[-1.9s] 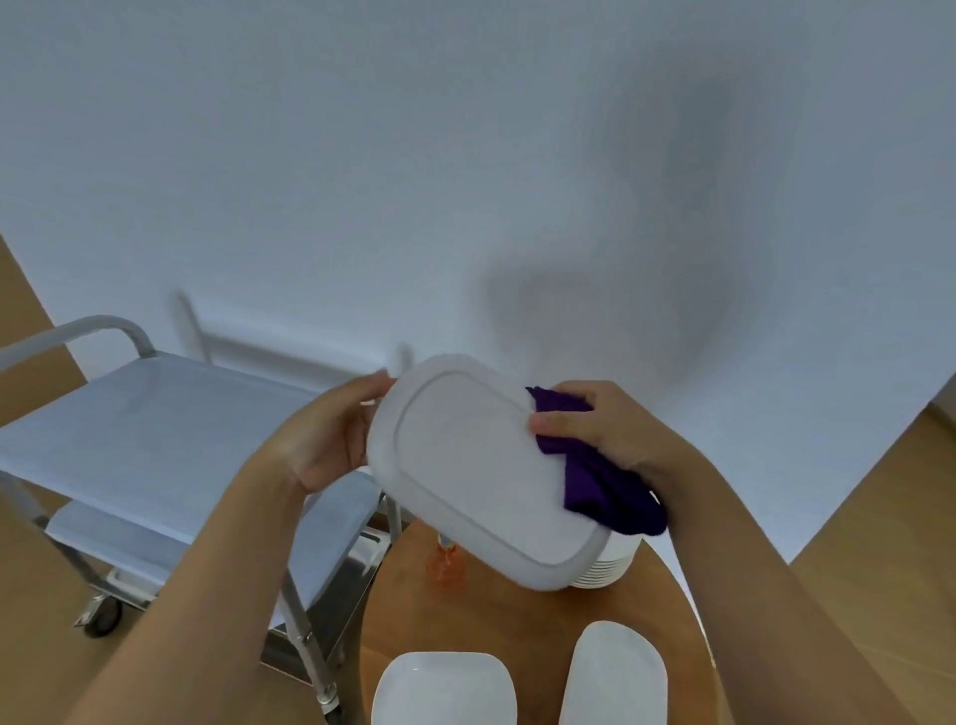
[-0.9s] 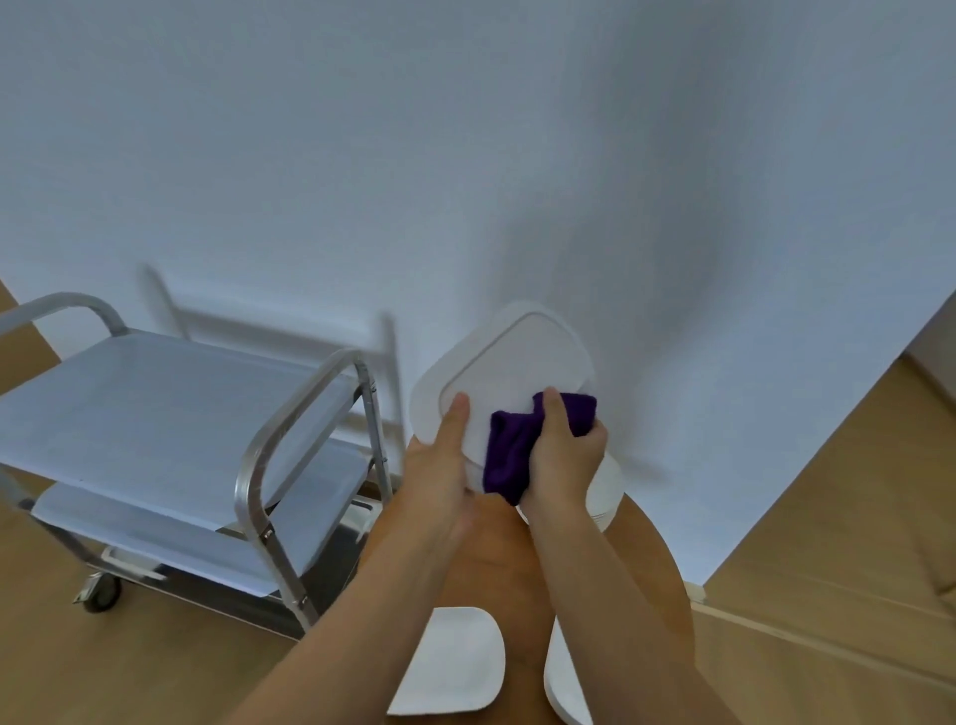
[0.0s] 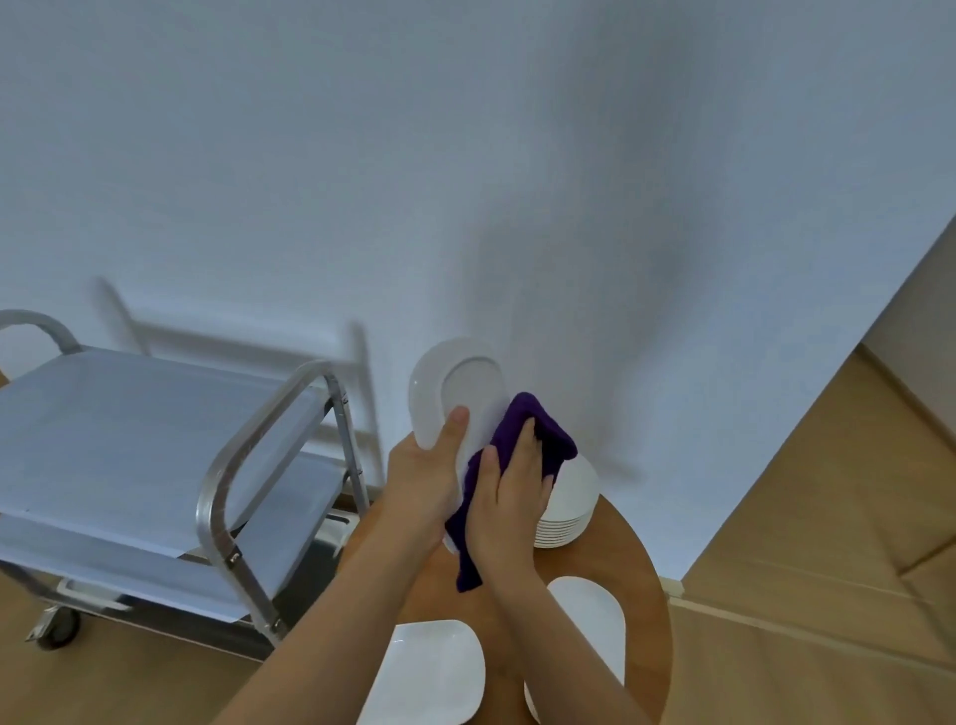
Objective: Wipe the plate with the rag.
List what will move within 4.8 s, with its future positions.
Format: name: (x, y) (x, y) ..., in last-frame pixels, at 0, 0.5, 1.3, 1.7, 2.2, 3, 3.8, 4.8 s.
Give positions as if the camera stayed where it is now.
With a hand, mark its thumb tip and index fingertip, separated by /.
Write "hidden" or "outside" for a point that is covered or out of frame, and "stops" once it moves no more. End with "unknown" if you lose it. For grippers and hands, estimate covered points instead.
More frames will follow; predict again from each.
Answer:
purple rag: (511, 448) (555, 473) (657, 593) (656, 588) (654, 587) (607, 608) (484, 656) (493, 554)
white oblong plate: (463, 426) (517, 517) (586, 543) (579, 603) (582, 647) (573, 636) stops
white oblong plate: (426, 673) (426, 673) (426, 673) (426, 673) (426, 673) (426, 673) (410, 672) (411, 563)
left hand: (455, 401)/(460, 421) (521, 453)/(529, 485) (578, 537)/(549, 515) (507, 615)/(507, 617) (530, 683)/(525, 686) (518, 666)/(517, 691) (352, 692)/(343, 705) (335, 554)/(366, 557)
right hand: (490, 443)/(526, 412) (576, 422)/(566, 416) (627, 539)/(620, 532) (613, 542)/(622, 538) (655, 559)/(661, 558) (608, 578)/(613, 570) (484, 619)/(505, 605) (482, 559)/(515, 519)

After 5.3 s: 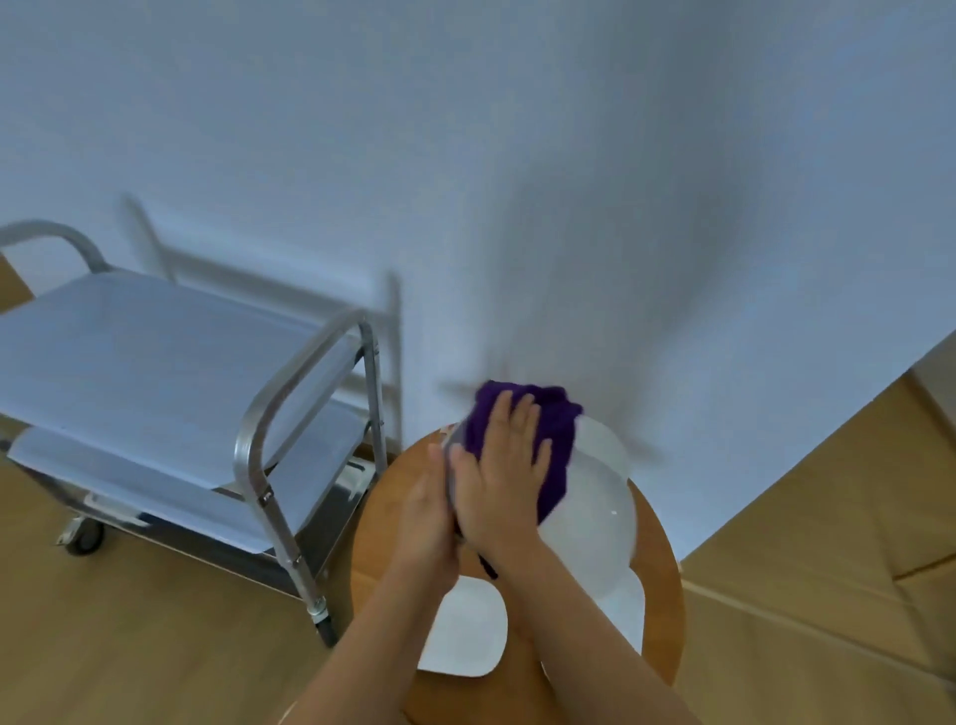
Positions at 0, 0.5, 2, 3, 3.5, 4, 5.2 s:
purple rag: (530, 433) (450, 422) (542, 445) (527, 450) (553, 428) (491, 484) (536, 508)
white oblong plate: (560, 508) (531, 471) (505, 514) (473, 355) (484, 361) (450, 375) (491, 441)
left hand: (428, 443)/(464, 442) (380, 404)/(423, 408) (484, 430)/(518, 448) (414, 347)/(446, 337) (505, 350)/(423, 315) (424, 354)/(415, 330) (483, 385)/(478, 353)
right hand: (465, 435)/(511, 385) (399, 475)/(407, 396) (501, 506)/(495, 418) (497, 394)/(504, 384) (560, 406)/(572, 378) (479, 474)/(478, 434) (521, 366)/(518, 355)

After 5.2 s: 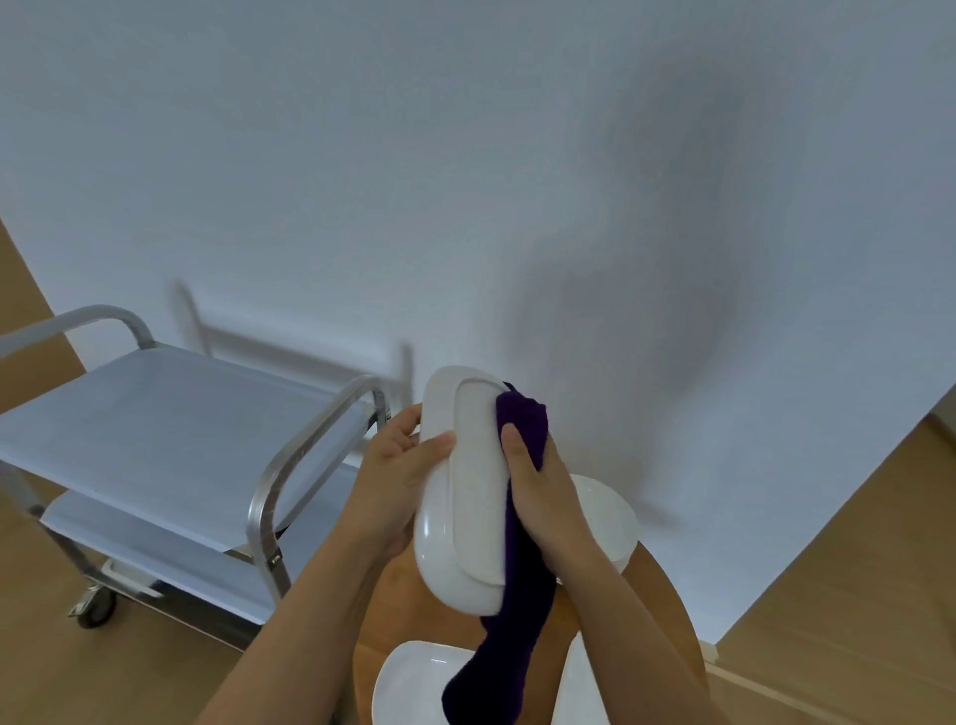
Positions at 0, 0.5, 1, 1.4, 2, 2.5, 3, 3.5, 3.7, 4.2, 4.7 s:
purple rag: (521, 561) (543, 518) (510, 458) (528, 541) (543, 554) (416, 517) (508, 460) (557, 551) (570, 569) (729, 588) (717, 660)
white oblong plate: (471, 490) (474, 512) (497, 450) (489, 462) (475, 488) (437, 503) (468, 531) (514, 549) (558, 591) (702, 617) (682, 618)
left hand: (465, 440)/(463, 411) (424, 419)/(457, 430) (460, 427)/(504, 439) (434, 448)/(473, 447) (414, 428)/(459, 463) (397, 435)/(445, 449) (444, 483)/(479, 461) (432, 452)/(434, 470) (431, 528)/(416, 557) (547, 723)/(551, 710) outside
right hand: (504, 423)/(505, 413) (498, 440)/(507, 467) (477, 446)/(513, 415) (548, 426)/(574, 419) (529, 439)/(529, 457) (410, 554)/(398, 491) (494, 449)/(503, 428) (542, 540)/(538, 543) (555, 570)/(558, 578) (733, 555)/(729, 579) (717, 600)/(726, 632)

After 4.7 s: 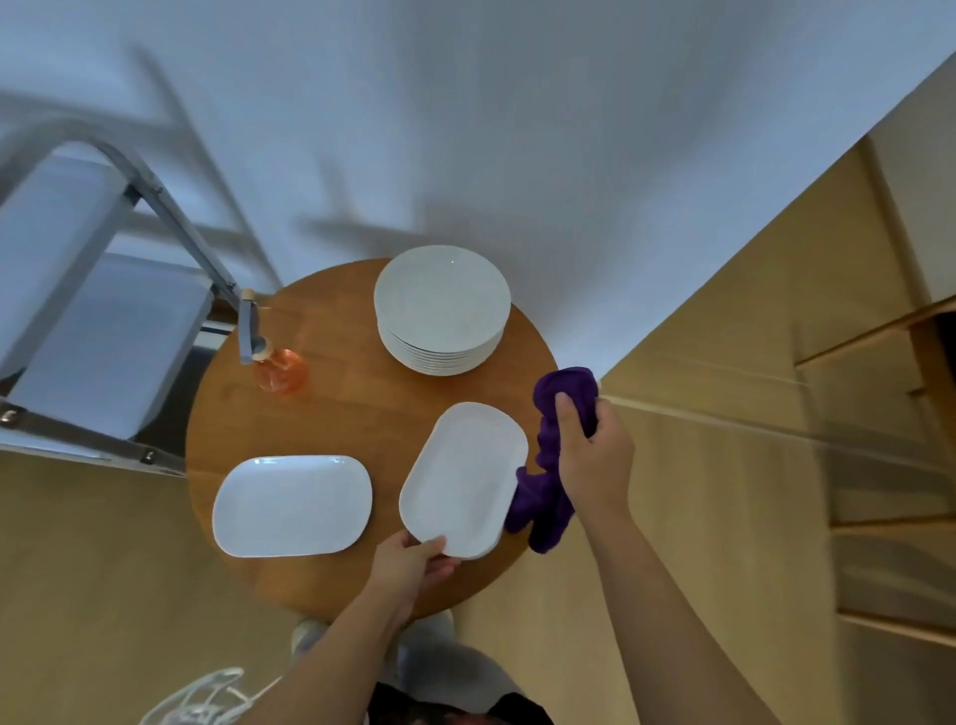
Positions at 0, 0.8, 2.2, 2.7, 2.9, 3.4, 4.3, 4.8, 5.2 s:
purple rag: (553, 456) (521, 452) (263, 456) (269, 417) (234, 382) (78, 460) (80, 457) (201, 405) (57, 380)
white oblong plate: (463, 480) (372, 563) stops
white oblong plate: (291, 505) (291, 505) (272, 456) (202, 367) (203, 367) (237, 413) outside (47, 402) (6, 375)
left hand: (447, 537)/(436, 529) (419, 529)/(417, 549) (188, 441)/(217, 440) (63, 348)/(101, 344) outside/(94, 307) outside/(8, 305) outside outside outside
right hand: (563, 393)/(567, 426) (532, 397)/(533, 420) (289, 385)/(312, 371) (238, 341)/(357, 298) (182, 319)/(288, 253) outside outside/(80, 243) (135, 289)/(195, 209) outside/(36, 106)

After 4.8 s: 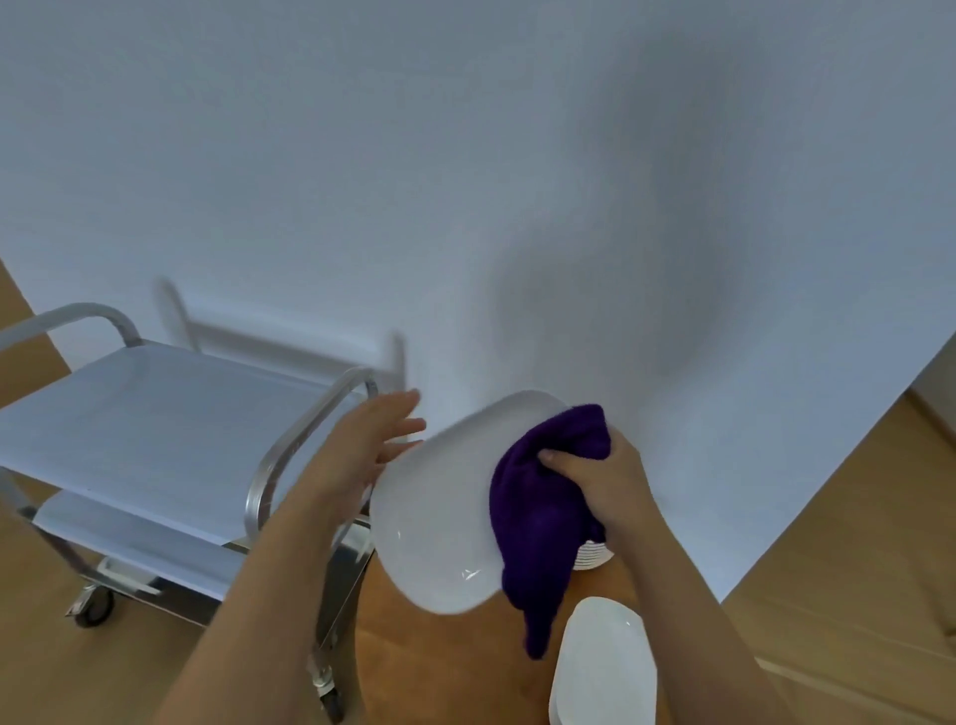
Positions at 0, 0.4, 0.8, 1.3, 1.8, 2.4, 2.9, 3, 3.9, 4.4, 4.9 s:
purple rag: (541, 511) (501, 486) (494, 474) (537, 511) (503, 514) (556, 465) (473, 497) (466, 542) (515, 466) (487, 429) (487, 512)
white oblong plate: (466, 502) (458, 486) (452, 399) (443, 516) (482, 452) (472, 476) (434, 411) (428, 417) (458, 485) (467, 499) (443, 442)
left hand: (420, 391)/(426, 398) (440, 380)/(458, 408) (362, 392)/(382, 393) (465, 423)/(449, 461) (441, 403)/(461, 431) (415, 427)/(444, 456) (380, 378)/(403, 386) (368, 388)/(394, 398) (489, 397)/(470, 410) (449, 391)/(505, 414) (388, 373)/(437, 377)
right hand: (533, 450)/(554, 420) (498, 416)/(535, 385) (503, 447)/(552, 432) (505, 467)/(522, 418) (505, 443)/(540, 426) (547, 423)/(577, 388) (460, 522)/(483, 473) (473, 535)/(485, 488) (470, 498)/(497, 466) (442, 455)/(476, 386) (485, 450)/(495, 441)

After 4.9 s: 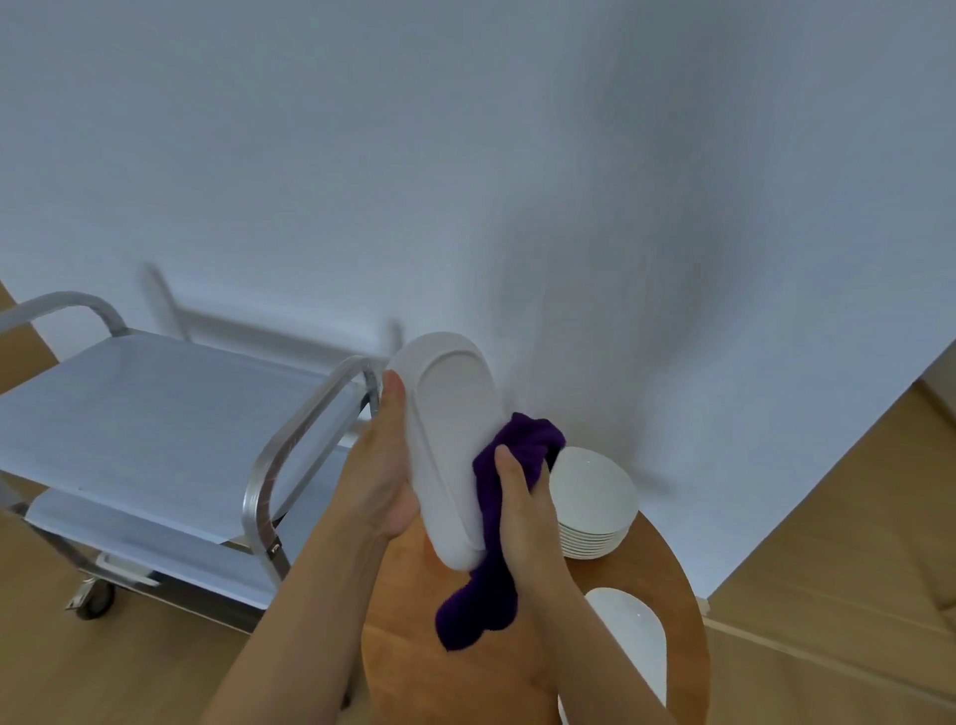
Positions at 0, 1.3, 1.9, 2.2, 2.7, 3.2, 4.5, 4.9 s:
purple rag: (497, 516) (691, 564) (730, 546) (714, 542) (682, 530) (666, 519) (589, 479) (519, 448)
white oblong plate: (451, 445) (586, 563) (598, 690) (605, 695) stops
white round plate: (590, 489) (590, 489) (590, 489) (590, 489) (590, 489) (583, 488) (549, 490) (552, 496)
left hand: (390, 374)/(442, 374) (540, 621)/(549, 612) outside outside (567, 522)/(576, 541) (551, 516)/(553, 529) (483, 458)/(499, 454) (471, 455)/(495, 458)
right hand: (494, 450)/(504, 439) (733, 503)/(721, 503) (749, 501)/(743, 502) (716, 502)/(711, 502) (688, 491)/(683, 495) (674, 483)/(669, 488) (572, 462)/(615, 441) (493, 439)/(510, 408)

